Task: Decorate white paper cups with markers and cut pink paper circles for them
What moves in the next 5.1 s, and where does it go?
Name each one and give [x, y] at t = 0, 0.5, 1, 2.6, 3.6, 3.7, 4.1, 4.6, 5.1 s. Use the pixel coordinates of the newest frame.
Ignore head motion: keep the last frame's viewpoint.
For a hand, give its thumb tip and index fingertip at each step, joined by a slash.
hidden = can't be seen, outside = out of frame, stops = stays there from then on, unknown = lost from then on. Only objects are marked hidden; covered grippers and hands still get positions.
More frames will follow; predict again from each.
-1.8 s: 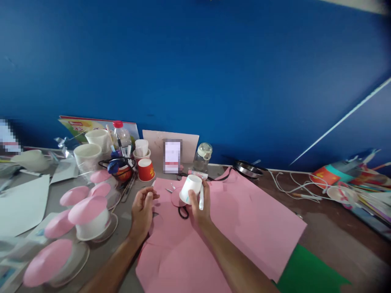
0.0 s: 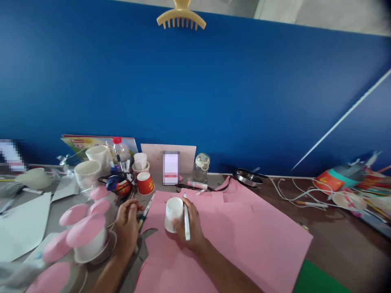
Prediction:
white paper cup: [174, 214] [170, 220] [171, 218] [165, 213] stops
white marker with teal band: [186, 221] [187, 229] [190, 229] [204, 224] [188, 227] stops
left hand: [135, 203]/[137, 201] [138, 204]/[138, 202] [141, 234]/[144, 226] [164, 220]/[162, 215] [166, 225]/[167, 225] [166, 225]/[167, 227] [165, 225]/[168, 229] [166, 230]/[170, 235] [167, 232]/[171, 239]
right hand: [175, 220]/[182, 199] [168, 228]/[175, 202] [168, 225]/[174, 201] [190, 208]/[185, 199] [179, 216]/[177, 224] [178, 217]/[176, 225] [178, 216]/[176, 226] [180, 221]/[176, 229] [180, 222]/[175, 230]

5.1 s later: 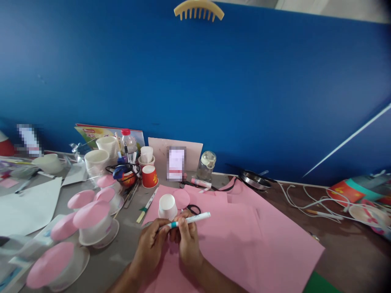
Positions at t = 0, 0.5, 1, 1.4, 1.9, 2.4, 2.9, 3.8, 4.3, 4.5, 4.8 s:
white paper cup: [167, 206] [167, 206] [167, 206] [168, 208] [168, 209] [164, 209] [162, 208] [165, 211] [155, 221] stops
white marker with teal band: [191, 220] [196, 223] [210, 208] [206, 211] [193, 214] [185, 196] stops
pink paper circle: [182, 199] [182, 199] [182, 199] [182, 199] [182, 199] [182, 199] [182, 199] [186, 195] [184, 202] [176, 214] [167, 220]
black-handled scissors: [192, 208] [192, 208] [192, 208] [192, 208] [192, 208] [192, 208] [192, 208] [192, 208] [192, 208] [192, 208] [183, 211]
left hand: [168, 225]/[172, 232] [167, 224]/[172, 231] [156, 217]/[157, 208] [168, 218]/[159, 199] [173, 219]/[164, 198] [166, 215]/[161, 201] [165, 214]/[158, 200] [166, 216]/[160, 199] [160, 221]/[161, 212] [163, 220]/[163, 208] [165, 217]/[162, 224]
right hand: [183, 217]/[177, 223] [182, 216]/[176, 223] [199, 195]/[192, 206] [194, 195]/[197, 192] [190, 201]/[189, 194] [190, 203]/[187, 198] [174, 221]/[172, 214] [198, 197]/[194, 193] [195, 199]/[196, 192] [187, 204]/[188, 195] [185, 211]/[184, 199]

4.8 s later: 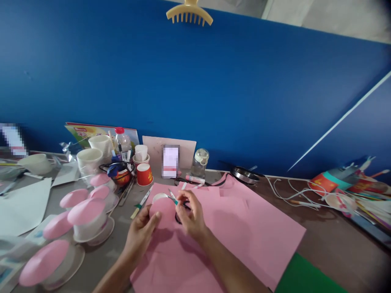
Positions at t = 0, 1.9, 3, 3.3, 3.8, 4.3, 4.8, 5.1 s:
pink paper circle: [162, 212] [148, 202] [139, 199] stops
black-handled scissors: [177, 205] [181, 200] [153, 220] [149, 228] [150, 232] [149, 233] [144, 236] [143, 237]
left hand: [161, 211]/[157, 218] [148, 203]/[147, 204] [138, 199]/[136, 201] stops
right hand: [179, 205]/[178, 193] [184, 198]/[185, 200] [159, 225]/[160, 219] [155, 234]/[154, 226] [154, 239]/[151, 229] [152, 238]/[150, 231] [147, 245]/[150, 234] [146, 241]/[150, 233]

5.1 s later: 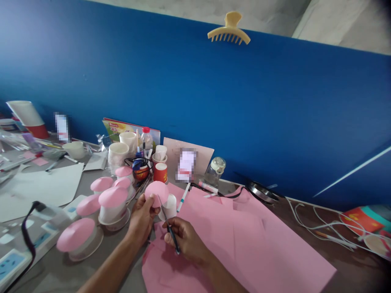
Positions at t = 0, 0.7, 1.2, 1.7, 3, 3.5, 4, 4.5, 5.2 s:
pink paper circle: [157, 194] [157, 193] [156, 193] [156, 193] [156, 194] [155, 193] [157, 193] [168, 198] [178, 206]
black-handled scissors: [169, 228] [168, 228] [168, 228] [168, 229] [168, 228] [172, 226] [192, 203] stops
left hand: [157, 193]/[155, 196] [156, 193]/[154, 196] [156, 194]/[155, 197] [157, 193]/[155, 196] [156, 194]/[155, 196] [154, 193]/[152, 198] [157, 194]/[155, 196] [168, 202]/[164, 198] [177, 209]/[173, 203]
right hand: [161, 236]/[164, 229] [158, 238]/[164, 230] [157, 240]/[163, 231] [158, 239]/[163, 231] [159, 236]/[163, 231] [162, 238]/[166, 231] [195, 210]/[192, 205] [195, 214]/[196, 210] [195, 211]/[195, 208]

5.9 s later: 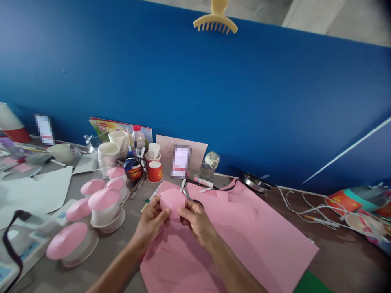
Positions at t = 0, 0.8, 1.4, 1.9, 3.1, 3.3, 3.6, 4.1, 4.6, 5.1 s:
pink paper circle: [173, 203] [174, 202] [171, 201] [173, 200] [175, 205] [178, 209] [179, 212] [178, 206] [176, 200] [175, 207]
left hand: [173, 206]/[168, 200] [174, 208]/[171, 204] [171, 206]/[165, 210] [173, 208]/[170, 205] [173, 210]/[171, 214] [175, 215]/[173, 215] [174, 215]/[173, 214] [166, 205]/[169, 206] [165, 207]/[166, 198] [172, 209]/[169, 214]
right hand: [177, 209]/[180, 212] [179, 209]/[178, 214] [177, 209]/[178, 217] [175, 210]/[176, 217] [184, 204]/[185, 206] [185, 202]/[185, 194] [183, 205]/[183, 193] [183, 208]/[178, 209] [180, 207]/[182, 206] [183, 203]/[185, 198]

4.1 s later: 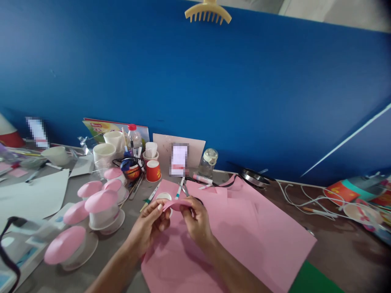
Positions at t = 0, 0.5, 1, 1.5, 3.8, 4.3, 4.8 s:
pink paper circle: [177, 205] [175, 199] [174, 206] [188, 211] hidden hidden hidden
glue stick with pink end: [203, 179] [203, 179] [203, 179] [203, 179] [198, 175] [205, 169] [211, 212]
left hand: [164, 204]/[168, 205] [164, 206]/[165, 198] [171, 208]/[168, 213] [191, 240]/[185, 246] unknown
right hand: [182, 206]/[177, 208] [179, 206]/[181, 204] [182, 202]/[184, 196] [191, 200]/[189, 198] [202, 180]/[199, 178] [207, 173]/[206, 170] [208, 215]/[208, 208]

